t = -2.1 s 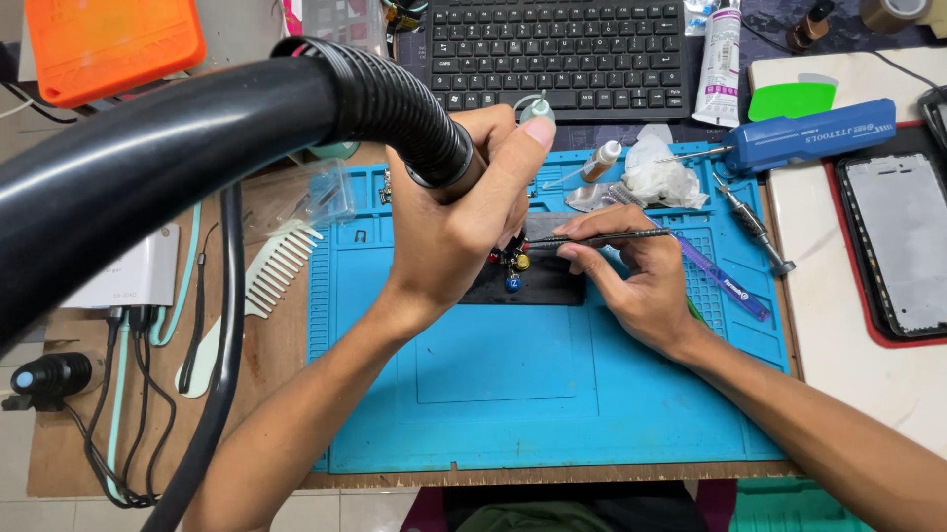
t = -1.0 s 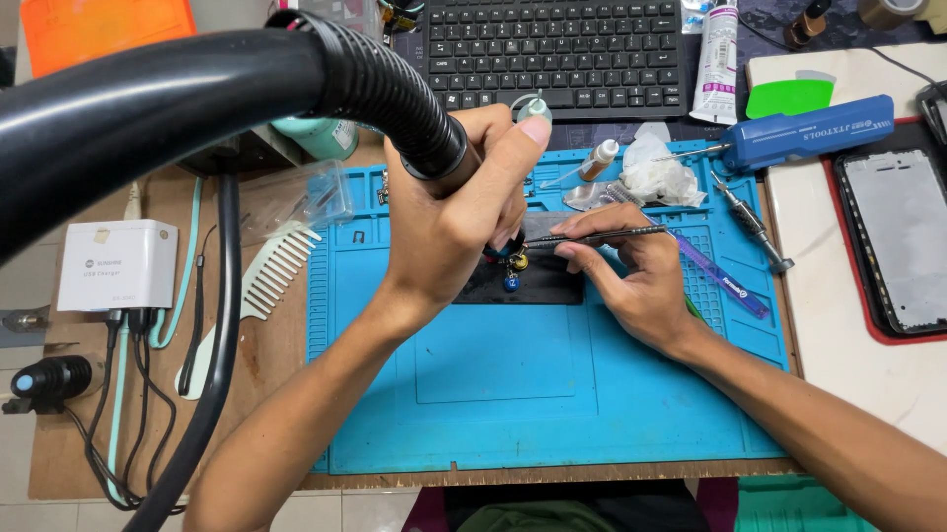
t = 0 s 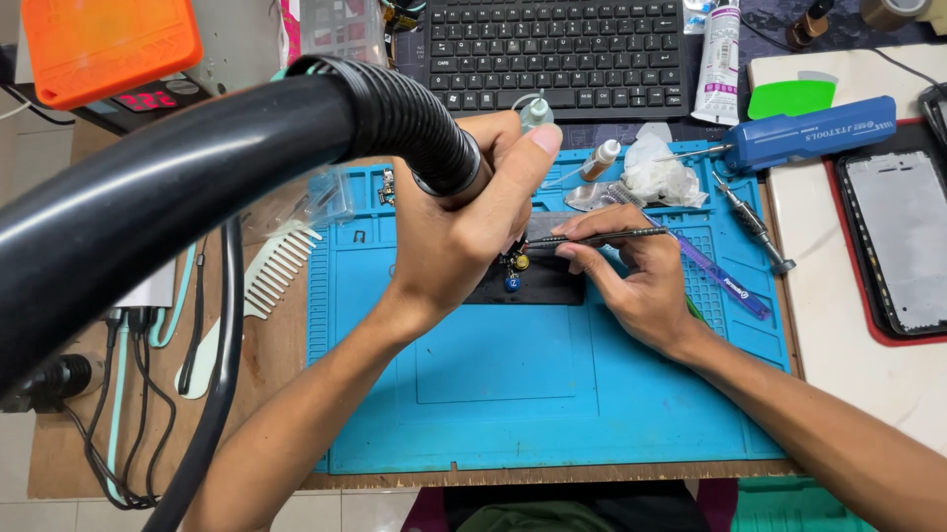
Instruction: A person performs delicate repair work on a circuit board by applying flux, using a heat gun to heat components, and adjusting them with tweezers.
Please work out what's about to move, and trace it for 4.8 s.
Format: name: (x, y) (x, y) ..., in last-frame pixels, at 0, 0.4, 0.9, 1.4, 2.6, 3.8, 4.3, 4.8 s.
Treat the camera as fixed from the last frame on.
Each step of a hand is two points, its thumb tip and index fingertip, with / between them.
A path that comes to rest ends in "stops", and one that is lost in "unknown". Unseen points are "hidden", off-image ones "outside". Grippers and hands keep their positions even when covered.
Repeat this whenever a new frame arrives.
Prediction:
black hot air gun with hose: (462, 180) (457, 173) (461, 182) (470, 200) (422, 202) stops
left hand: (552, 132)/(481, 215) (549, 126)/(484, 215) (555, 132)/(493, 224) (556, 148)/(492, 228) (504, 144)/(466, 233) stops

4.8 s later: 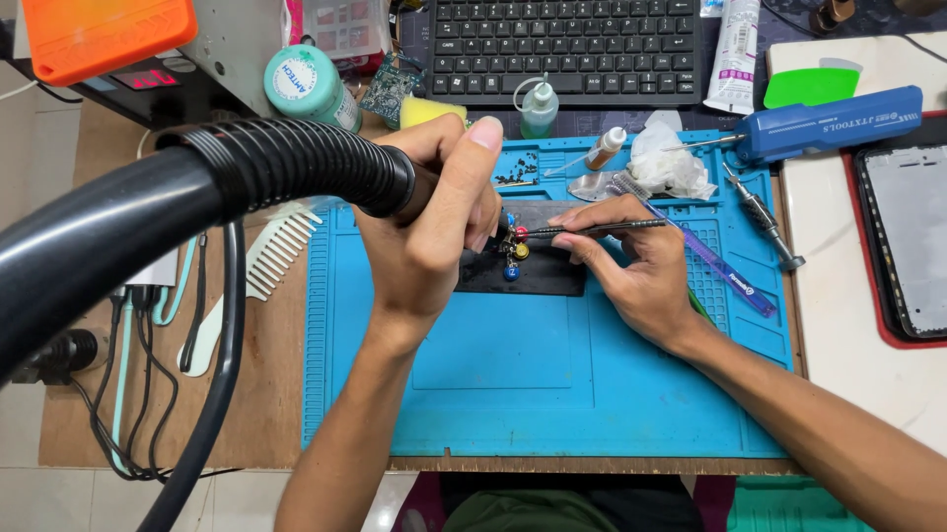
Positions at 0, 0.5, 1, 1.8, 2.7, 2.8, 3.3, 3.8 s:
black hot air gun with hose: (411, 191) (324, 180) (148, 176) (84, 180) (325, 169) (362, 175) (409, 188) (406, 188)
black tweezers: (596, 228) (598, 226) (564, 202) (427, 188) (605, 225) (604, 223) stops
left hand: (494, 131)/(455, 222) (408, 112)/(397, 205) (211, 87)/(250, 184) (130, 90)/(190, 184) (397, 110)/(388, 202) (442, 119)/(418, 210) (488, 133)/(449, 224) (487, 132)/(448, 222)
right hand: (562, 239)/(570, 226) (565, 236)/(576, 225) (534, 213)/(542, 200) (402, 213)/(412, 196) (580, 228)/(593, 217) (577, 230)/(590, 218) (572, 225)/(580, 213) (569, 227)/(577, 215)

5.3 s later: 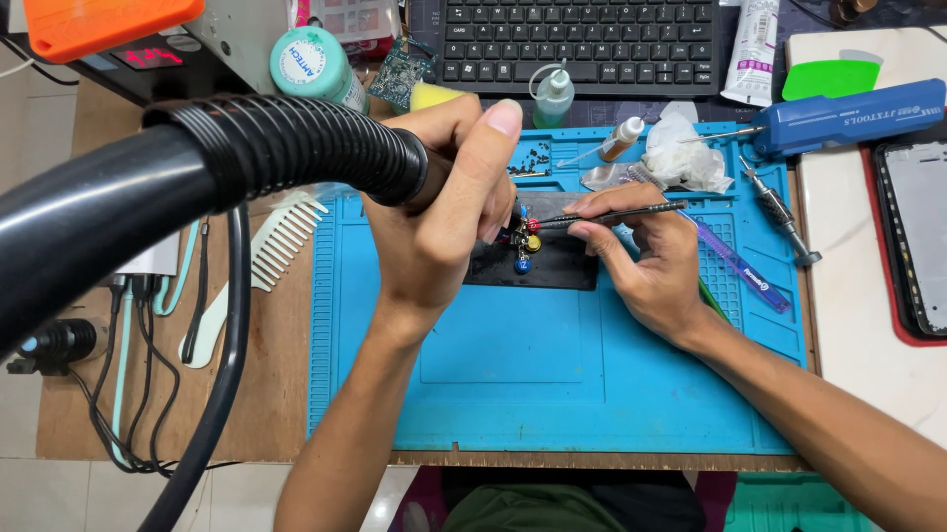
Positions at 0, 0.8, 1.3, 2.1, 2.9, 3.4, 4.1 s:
black hot air gun with hose: (425, 176) (431, 179) (434, 179) (433, 190) stops

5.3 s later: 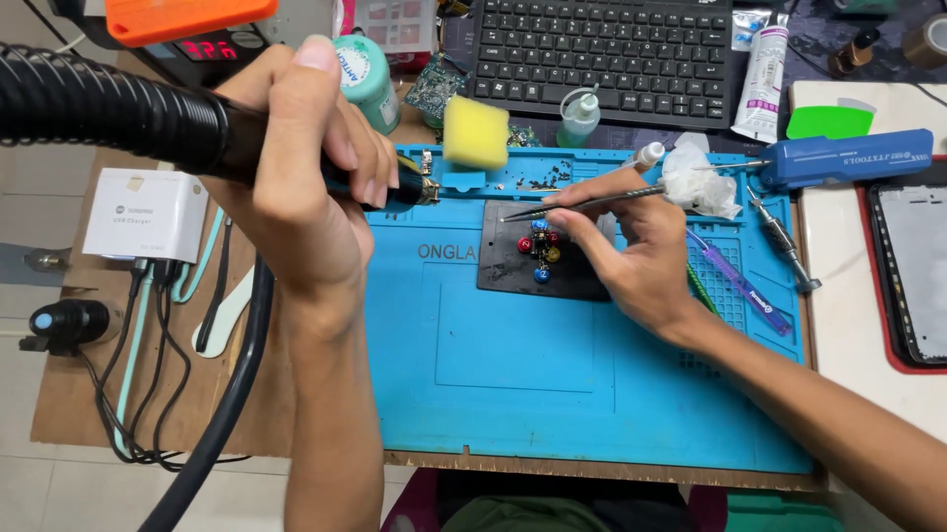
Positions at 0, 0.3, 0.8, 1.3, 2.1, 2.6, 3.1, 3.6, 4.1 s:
black hot air gun with hose: (244, 142) (220, 145) (226, 144) (274, 140) (482, 181) (485, 174) stops
black tweezers: (583, 204) (494, 191) (471, 187) (641, 185) (634, 218) stops
left hand: (321, 58)/(336, 161) (286, 56)/(308, 160) (283, 54)/(305, 163) (345, 60)/(350, 166) (570, 124)/(521, 213) (573, 121)/(525, 209) stops
right hand: (553, 212)/(556, 202) (464, 203)/(477, 195) (446, 204)/(463, 196) (620, 184)/(627, 178) (605, 224)/(616, 213) (601, 225)/(607, 214) stops

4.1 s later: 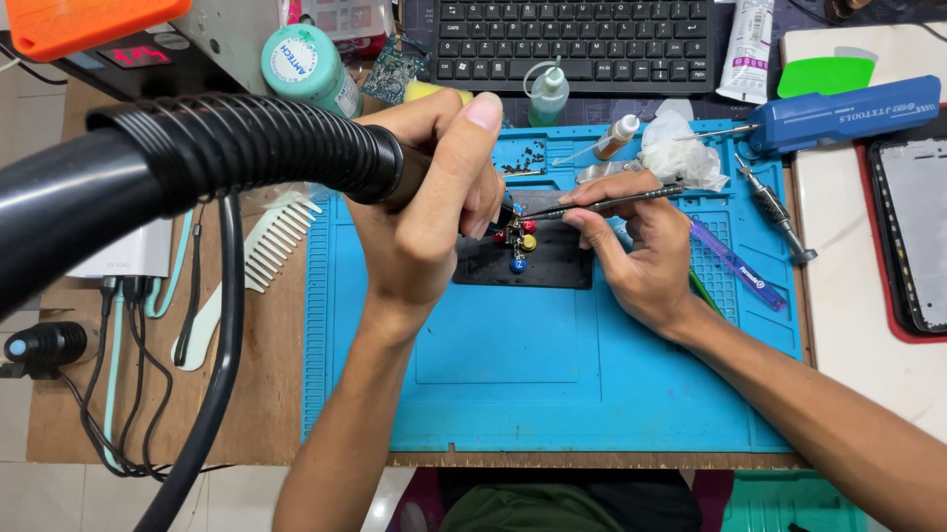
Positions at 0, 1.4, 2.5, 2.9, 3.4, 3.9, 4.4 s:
black hot air gun with hose: (402, 173) (474, 84) (499, 102) (504, 103) (502, 96) (463, 76) (438, 60)
left hand: (491, 108)/(456, 205) (590, 37)/(504, 144) (605, 62)/(496, 133) (610, 66)/(504, 134) (601, 63)/(493, 128) (575, 29)/(477, 123) (552, 14)/(476, 120)

